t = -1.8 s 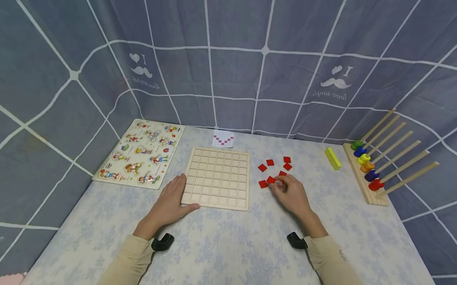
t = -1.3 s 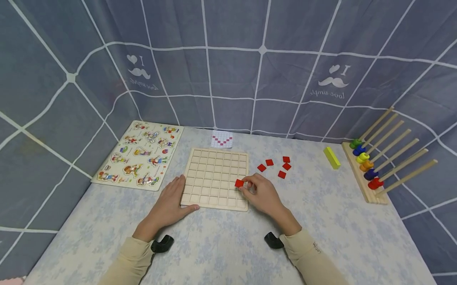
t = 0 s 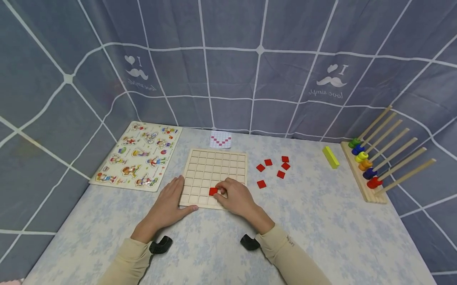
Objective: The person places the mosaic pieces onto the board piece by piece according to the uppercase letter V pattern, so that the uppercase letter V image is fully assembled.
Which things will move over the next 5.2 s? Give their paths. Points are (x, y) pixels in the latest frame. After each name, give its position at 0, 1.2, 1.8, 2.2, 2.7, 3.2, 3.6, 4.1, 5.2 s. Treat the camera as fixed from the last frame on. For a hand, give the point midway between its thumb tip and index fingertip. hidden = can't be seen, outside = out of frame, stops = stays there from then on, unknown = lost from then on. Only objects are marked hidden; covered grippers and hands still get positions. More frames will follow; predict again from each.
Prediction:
red square mosaic tile: (261, 184) (261, 184) (260, 185) (260, 183) (260, 182) (244, 178) (219, 180) (205, 182) (205, 184)
right hand: (213, 193) (242, 185) (259, 187) (260, 185) (260, 185) (244, 181) (218, 182) (204, 184) (265, 172)

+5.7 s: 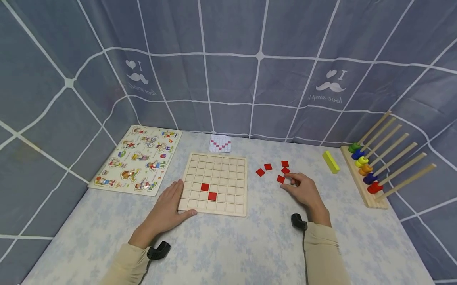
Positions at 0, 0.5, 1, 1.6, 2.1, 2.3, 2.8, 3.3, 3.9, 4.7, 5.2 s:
red square mosaic tile: (281, 179) (281, 179) (280, 179) (280, 178) (278, 177) (271, 173) (232, 170) (200, 177) stops
right hand: (281, 182) (281, 181) (281, 181) (282, 182) (280, 180) (271, 176) (231, 173) (200, 179) (198, 179) (197, 178) (198, 174)

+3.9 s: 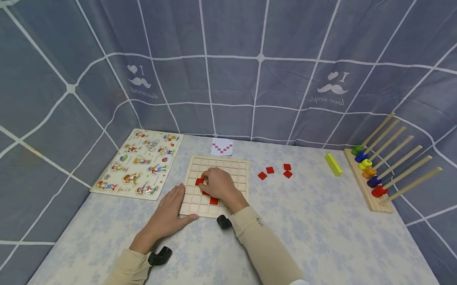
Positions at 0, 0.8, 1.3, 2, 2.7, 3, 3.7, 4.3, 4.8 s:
red square mosaic tile: (262, 176) (262, 176) (262, 176) (260, 175) (262, 176) (263, 176) (260, 175) (240, 170) (210, 169)
right hand: (200, 182) (198, 182) (199, 177) (261, 175) (263, 177) (263, 177) (260, 178) (239, 173) (210, 172)

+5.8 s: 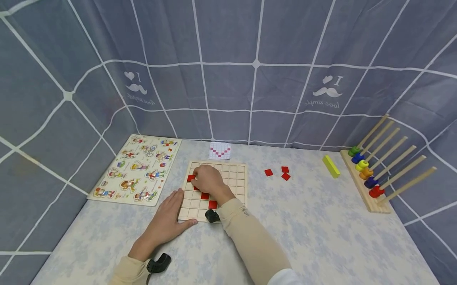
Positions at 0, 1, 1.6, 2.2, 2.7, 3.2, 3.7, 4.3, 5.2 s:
red square mosaic tile: (286, 177) (286, 177) (286, 177) (286, 177) (286, 177) (285, 177) (286, 177) (284, 177) (241, 182)
right hand: (190, 179) (228, 174) (288, 176) (286, 178) (287, 179) (286, 179) (287, 181) (284, 179) (241, 185)

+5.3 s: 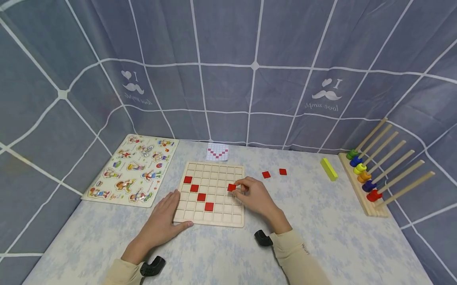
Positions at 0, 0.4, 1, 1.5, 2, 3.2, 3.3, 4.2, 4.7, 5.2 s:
red square mosaic tile: (231, 188) (221, 197) stops
right hand: (232, 190) (221, 198) (219, 199) (218, 200) (216, 199) (282, 173) (282, 174) (282, 179) stops

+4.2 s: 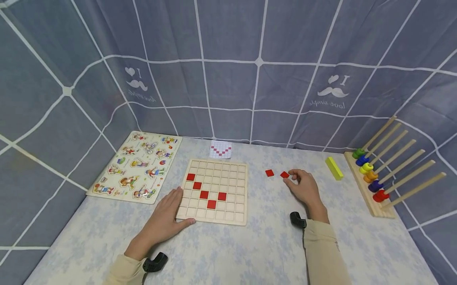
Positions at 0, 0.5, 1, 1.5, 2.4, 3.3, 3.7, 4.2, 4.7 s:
red square mosaic tile: (285, 175) (285, 175) (285, 174) (284, 173) (236, 184) (232, 189) stops
right hand: (286, 178) (286, 177) (286, 179) (285, 176) (237, 187) (232, 192) (231, 191) (255, 175) (268, 177)

